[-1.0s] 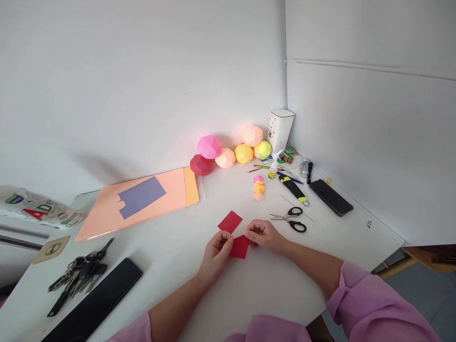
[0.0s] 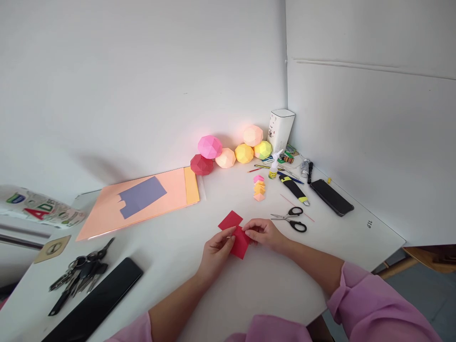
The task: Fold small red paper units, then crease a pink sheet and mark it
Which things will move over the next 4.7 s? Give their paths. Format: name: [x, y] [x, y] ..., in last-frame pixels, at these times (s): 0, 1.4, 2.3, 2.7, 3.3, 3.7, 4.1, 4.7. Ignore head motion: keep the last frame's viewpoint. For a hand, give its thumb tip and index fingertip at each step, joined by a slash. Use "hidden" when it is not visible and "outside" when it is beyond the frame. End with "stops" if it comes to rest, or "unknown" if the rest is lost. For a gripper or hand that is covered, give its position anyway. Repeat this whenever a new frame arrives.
left hand: [235, 236]/[236, 229] [238, 238]/[232, 224] [240, 241]/[234, 248] [241, 245]/[236, 238] [238, 245]/[240, 228] [239, 244]/[241, 231] [241, 244]/[243, 234] [241, 244]/[244, 235]
right hand: [246, 232]/[243, 232] [243, 241]/[246, 241] [245, 237]/[249, 236] [245, 242]/[251, 242] [245, 243]/[251, 244] [246, 241]/[252, 242] [246, 240]/[250, 241] [246, 240]/[248, 241]

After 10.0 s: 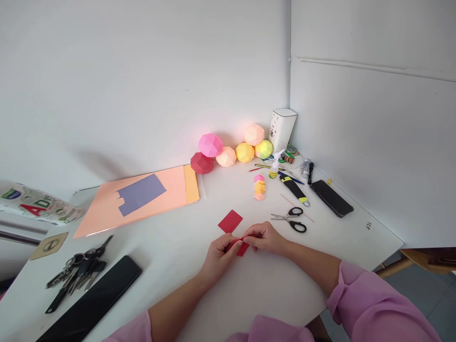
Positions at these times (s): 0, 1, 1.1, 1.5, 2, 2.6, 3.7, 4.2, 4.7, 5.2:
left hand: [240, 241]/[244, 247] [235, 238]/[243, 245] [231, 237]/[242, 242] [239, 240]/[240, 248] [236, 240]/[233, 245] [240, 240]/[237, 247] [241, 242]/[240, 248] [236, 238]/[237, 240] [240, 242]/[241, 243] [246, 248]/[244, 248]

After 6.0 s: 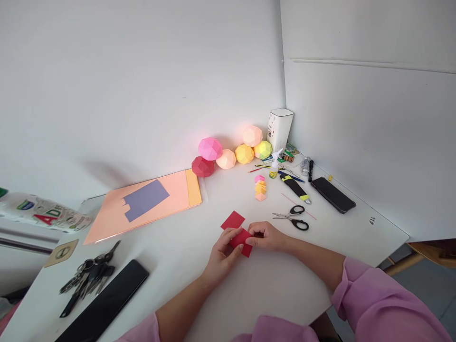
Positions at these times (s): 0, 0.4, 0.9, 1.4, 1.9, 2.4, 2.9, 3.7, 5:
left hand: [241, 243]/[243, 230] [243, 244]/[245, 234] [244, 243]/[248, 236] [243, 243]/[249, 242] [244, 243]/[249, 245] [242, 242]/[246, 244] [243, 242]/[244, 242] [243, 240]/[244, 242] [243, 240]/[239, 248]
right hand: [246, 243]/[251, 245] [246, 241]/[249, 241] [247, 240]/[248, 236] [247, 240]/[248, 239] [248, 241]/[249, 240] [248, 236]/[250, 241] [247, 237]/[246, 240] [247, 239]/[245, 241] [247, 240]/[249, 244]

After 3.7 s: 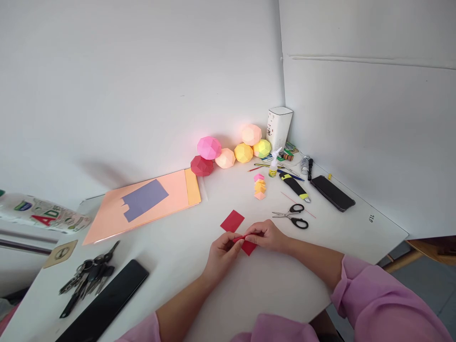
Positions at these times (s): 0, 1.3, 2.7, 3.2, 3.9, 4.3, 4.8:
left hand: [242, 240]/[243, 241] [242, 239]/[238, 247] [239, 241]/[237, 247] [242, 241]/[242, 248] [240, 240]/[239, 246] [243, 242]/[242, 248] [240, 242]/[237, 248]
right hand: [247, 238]/[244, 240] [247, 239]/[248, 243] [247, 241]/[248, 245] [248, 243]/[247, 244] [248, 242]/[249, 242] [248, 244]/[248, 243] [252, 242]/[255, 239]

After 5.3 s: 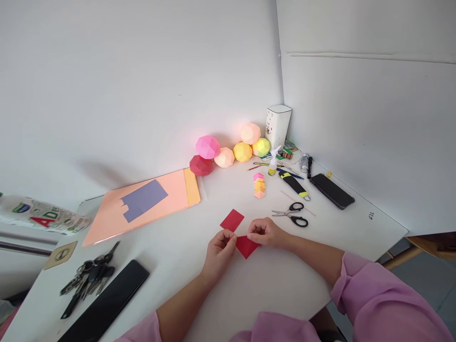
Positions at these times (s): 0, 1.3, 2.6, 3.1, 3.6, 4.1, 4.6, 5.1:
left hand: [236, 236]/[234, 243] [237, 236]/[233, 222] [242, 238]/[240, 230] [241, 237]/[243, 235] [242, 238]/[246, 237] [243, 239]/[245, 240] [245, 242]/[232, 262] [239, 236]/[238, 246]
right hand: [248, 238]/[253, 239] [247, 236]/[243, 232] [246, 237]/[241, 236] [246, 239]/[241, 236] [245, 238]/[243, 237] [247, 238]/[247, 241] [247, 239]/[250, 241] [247, 239]/[246, 237]

